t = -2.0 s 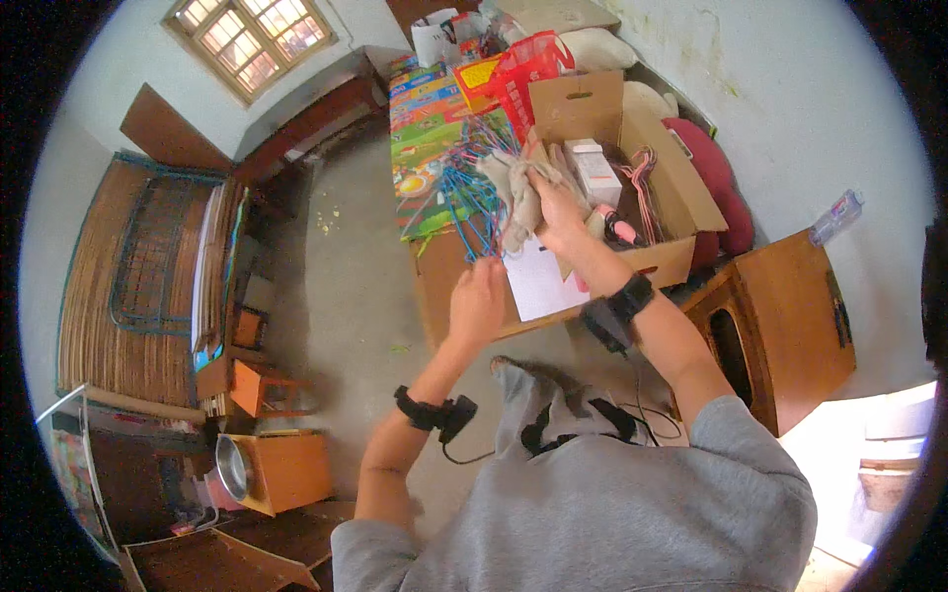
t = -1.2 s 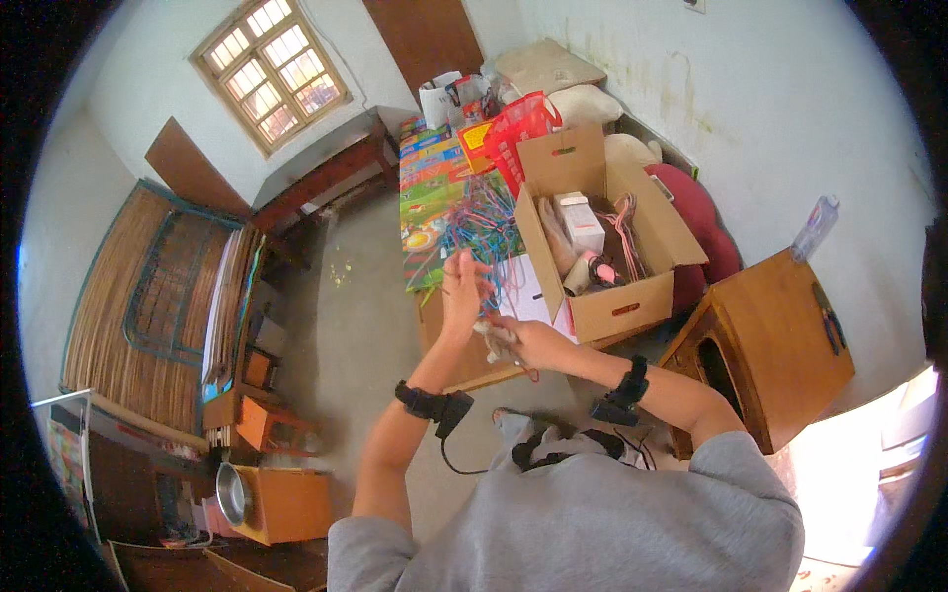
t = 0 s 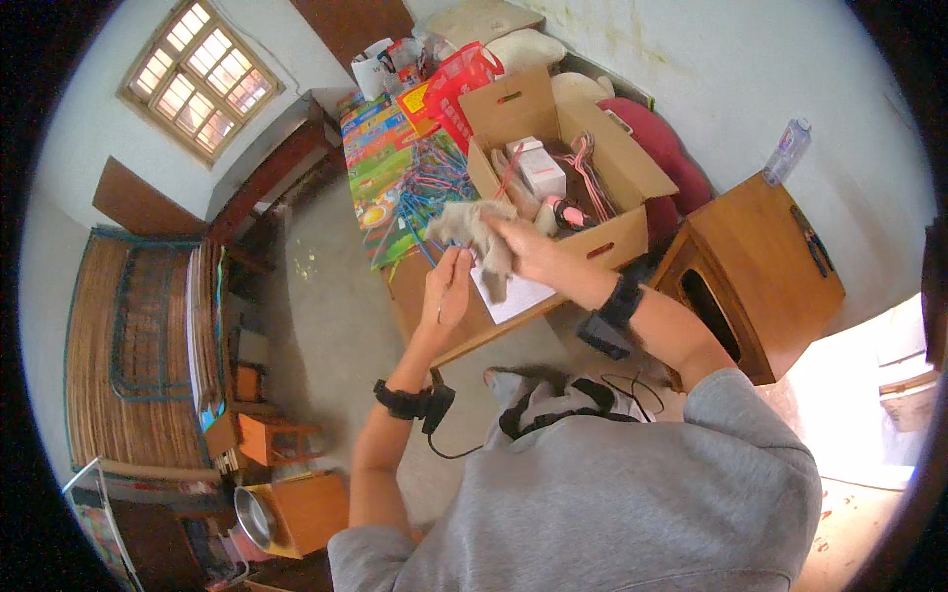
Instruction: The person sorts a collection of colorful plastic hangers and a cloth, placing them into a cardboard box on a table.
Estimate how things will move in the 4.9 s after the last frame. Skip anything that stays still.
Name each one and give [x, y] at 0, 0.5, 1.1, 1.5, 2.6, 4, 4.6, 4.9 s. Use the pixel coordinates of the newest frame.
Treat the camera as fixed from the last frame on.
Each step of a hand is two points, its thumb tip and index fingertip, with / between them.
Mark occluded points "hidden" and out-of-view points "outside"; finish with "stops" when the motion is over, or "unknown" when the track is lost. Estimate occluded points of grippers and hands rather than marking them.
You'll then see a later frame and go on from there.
grey cloth: [477, 234] [556, 222] [565, 205] [482, 233] [547, 173] [593, 182] [583, 216] [595, 211]
thin red hanger: [471, 255] [521, 244] [454, 270] [458, 229] [519, 99] [576, 143] [569, 166] [574, 169]
left hand: [464, 254]/[467, 263] [500, 273]/[496, 276] [441, 250]/[449, 263] [430, 213]/[441, 225] [515, 100]/[525, 109] [595, 153]/[586, 157] [579, 185]/[572, 171] [551, 176]/[552, 176]
right hand: [481, 214]/[472, 214] [552, 202]/[557, 201] [572, 179]/[570, 174] [487, 218]/[482, 221] [541, 183]/[554, 159] [592, 183]/[597, 185] [583, 218]/[587, 217] [592, 213]/[597, 212]

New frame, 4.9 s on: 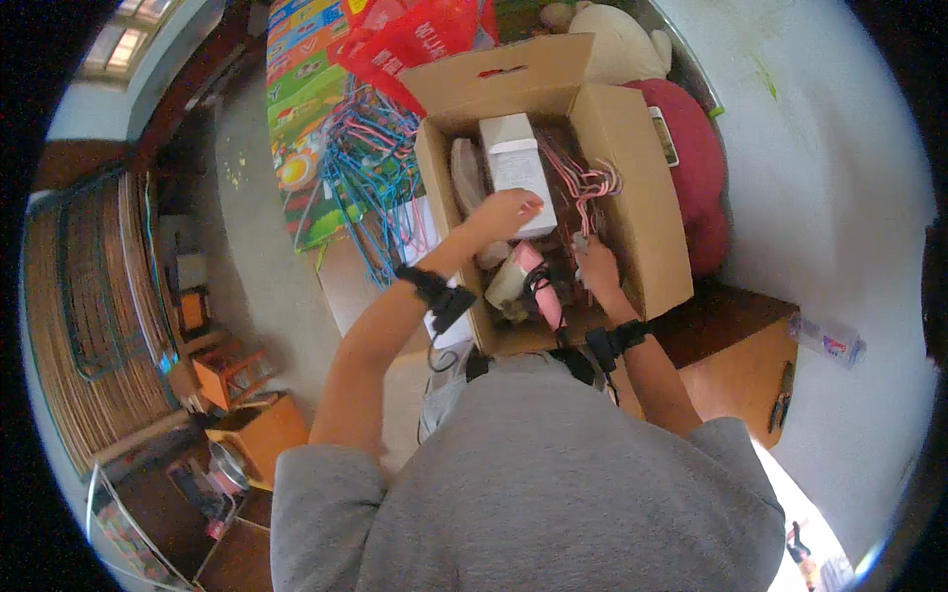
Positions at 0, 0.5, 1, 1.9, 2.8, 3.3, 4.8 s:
grey cloth: [581, 246] [630, 263] [569, 377] [404, 295] [301, 295] [336, 275] [589, 209]
dark teal hanger: hidden [375, 222] [400, 220] [277, 233] [274, 235] [234, 248] [419, 317]
left hand: [536, 214]/[538, 204] [393, 257]/[392, 255] [425, 254]/[421, 248] [261, 237]/[279, 246] [266, 317]/[281, 320] [191, 338]/[205, 354] [414, 352]/[419, 339]
right hand: [576, 250]/[583, 244] [637, 251]/[655, 242] [578, 364]/[596, 354] [412, 263]/[411, 243] [287, 264]/[287, 266] [308, 217]/[305, 223] [612, 224]/[598, 166]

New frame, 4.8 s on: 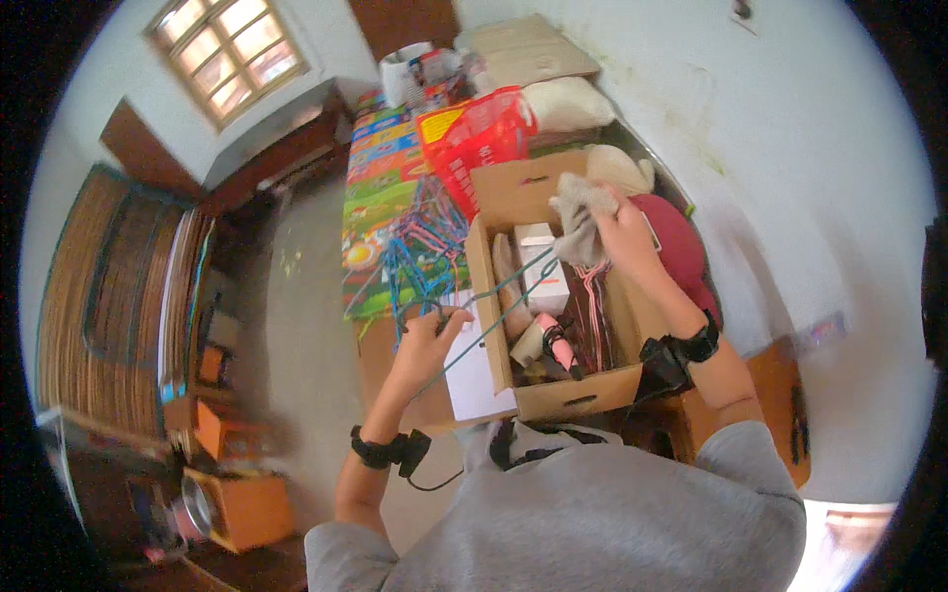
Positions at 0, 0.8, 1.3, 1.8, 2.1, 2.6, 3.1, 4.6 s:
grey cloth: [579, 218] [580, 279] [641, 209] [550, 319] [558, 306] [522, 273] [625, 284] [572, 219]
dark teal hanger: [467, 308] [454, 347] [456, 300] [490, 275] [486, 305] [462, 306] [477, 298] [480, 255]
left hand: [462, 317]/[465, 321] [437, 324]/[433, 335] [421, 282]/[424, 289] [518, 282]/[496, 265] [502, 287]/[488, 266] [467, 281]/[450, 266] [462, 278]/[452, 264] [431, 257]/[428, 282]
right hand: [593, 223]/[581, 194] [592, 261]/[583, 252] [648, 179]/[640, 186] [536, 275]/[532, 279] [583, 279]/[559, 274] [564, 269]/[552, 265] [606, 216]/[603, 190] [614, 180]/[576, 178]

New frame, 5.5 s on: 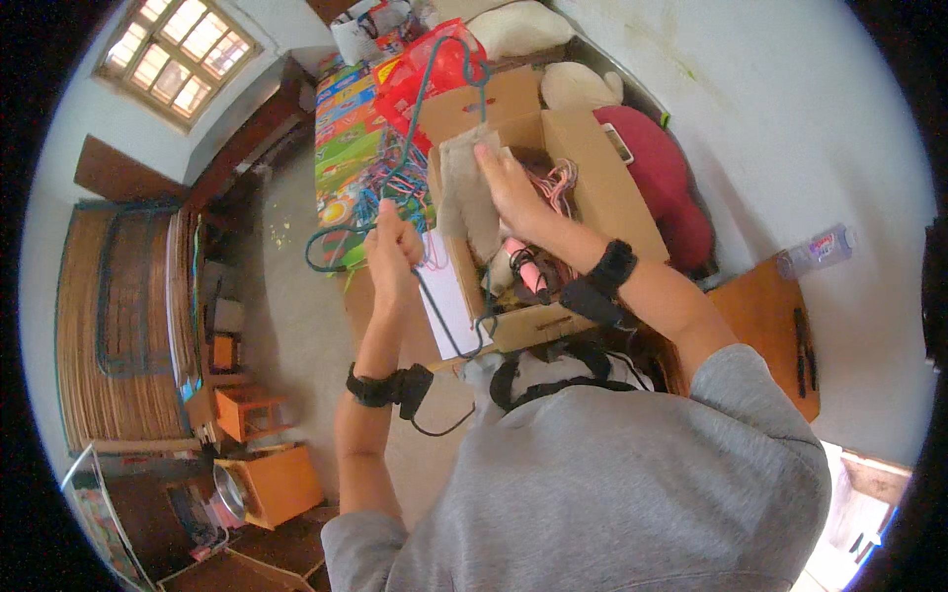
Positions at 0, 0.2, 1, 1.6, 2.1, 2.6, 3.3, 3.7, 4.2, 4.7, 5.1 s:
grey cloth: [468, 189] [475, 262] [469, 274] [607, 306] [626, 312] [619, 297] [566, 257] [576, 261] [482, 240] [414, 264] [358, 251]
dark teal hanger: [430, 215] [385, 226] [415, 245] [595, 201] [594, 246] [579, 239] [553, 209] [552, 222] hidden hidden hidden
bright blue hanger: hidden hidden hidden hidden hidden hidden hidden [387, 236] [387, 236] [377, 231] [329, 194]
left hand: [378, 203]/[389, 248] [340, 191]/[358, 226] [431, 247]/[413, 229] [527, 201]/[524, 200] [563, 188]/[567, 196] [562, 177]/[561, 194] [520, 171]/[524, 168] [504, 191]/[510, 185] [396, 275]/[393, 277] [400, 276]/[399, 278] [346, 246]/[353, 247]
right hand: [484, 150]/[464, 164] [469, 242]/[466, 240] [463, 290]/[479, 267] [598, 304]/[613, 294] [621, 313]/[629, 307] [612, 297]/[624, 297] [555, 239]/[564, 236] [570, 246]/[576, 246] [501, 193]/[483, 201] [427, 225]/[413, 233] [363, 221]/[356, 223]

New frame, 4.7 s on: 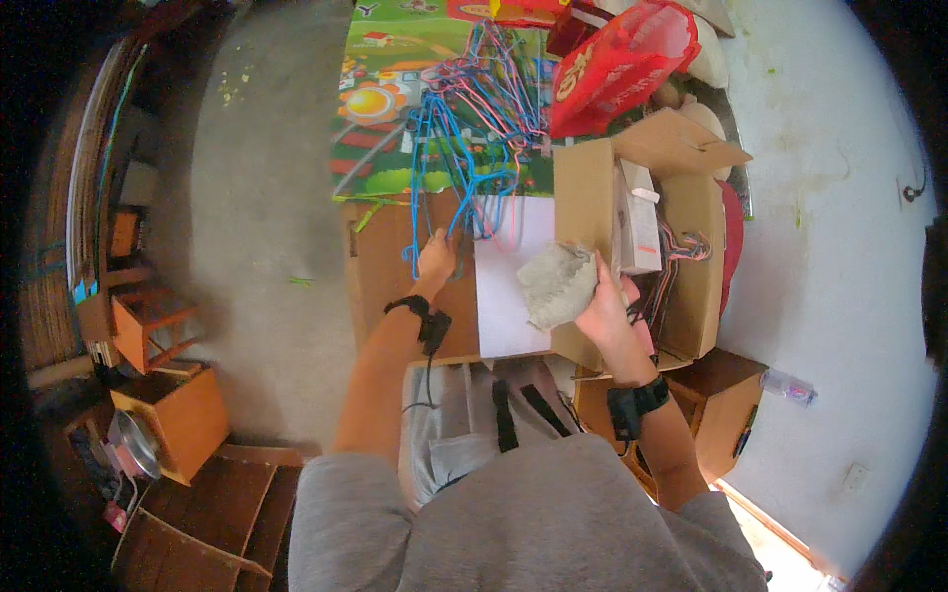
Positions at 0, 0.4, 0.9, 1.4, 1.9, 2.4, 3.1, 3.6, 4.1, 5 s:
grey cloth: [557, 286] [508, 251] [666, 283] [667, 420] [682, 500] [629, 466] [654, 371] [701, 386] [687, 359] [668, 326]
bright blue hanger: [462, 178] [531, 150] [659, 288] [650, 464] [650, 527] [656, 513] [744, 339] [699, 321] [696, 287] [654, 269]
left hand: [451, 238]/[444, 236] [480, 227]/[475, 221] [532, 328]/[519, 330] [619, 446]/[628, 431] [649, 507]/[638, 506] [660, 490]/[645, 489] [778, 301]/[762, 302] [694, 380]/[694, 358] [697, 293]/[696, 258] [653, 262]/[657, 229]
right hand: [599, 251]/[568, 244] [546, 216]/[516, 201] [733, 267]/[711, 232] [718, 411]/[713, 402] [708, 507]/[711, 489] [668, 461]/[664, 445] [666, 381]/[670, 357] [695, 387]/[702, 372] [679, 314]/[674, 319] [642, 287]/[641, 294]

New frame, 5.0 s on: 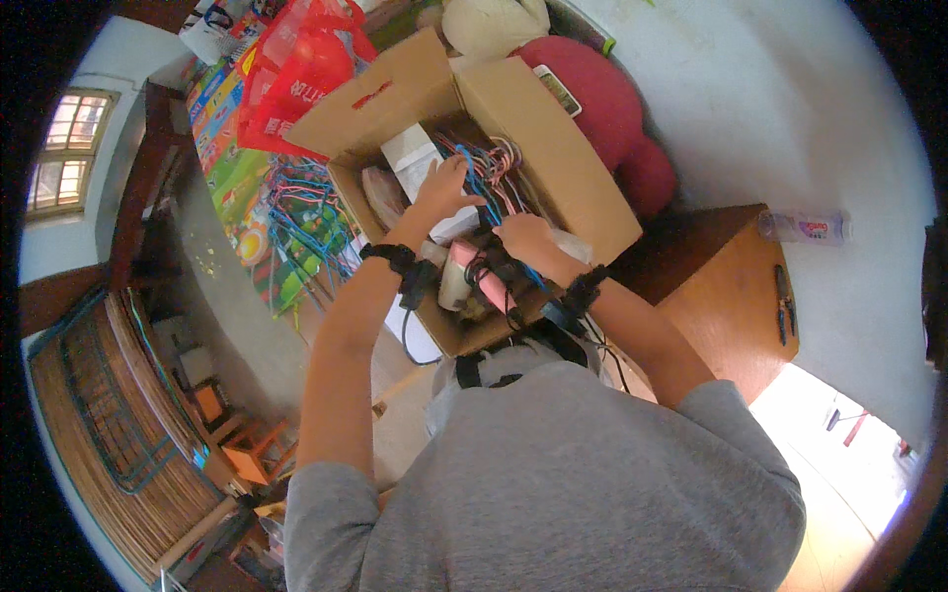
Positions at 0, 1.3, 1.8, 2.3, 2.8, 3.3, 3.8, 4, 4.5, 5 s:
grey cloth: [567, 244] [530, 248] [424, 335] [372, 376] [337, 374] [217, 341] [219, 357] [255, 371] [223, 308] [228, 319]
bright blue hanger: [489, 207] [472, 198] stops
blue plastic hanger: [304, 278] [304, 278] [304, 278] [302, 270] [247, 285] [186, 292] [192, 313] [200, 314] [224, 337] [229, 311]
left hand: [484, 201]/[468, 167] [371, 256]/[369, 243] [355, 303]/[347, 295] [367, 304]/[357, 298] [284, 303]/[296, 306] [240, 350]/[254, 341] [199, 351]/[185, 339] [202, 340]/[197, 319] [225, 321]/[221, 315] [239, 331]/[241, 322]
right hand: [497, 231]/[510, 234] [511, 221]/[519, 216] [404, 285]/[413, 285] [359, 340]/[367, 339] [316, 341]/[322, 331] [195, 324]/[197, 302] [206, 355]/[200, 331] [234, 362]/[223, 341] [212, 277]/[209, 279] [215, 283]/[216, 285]

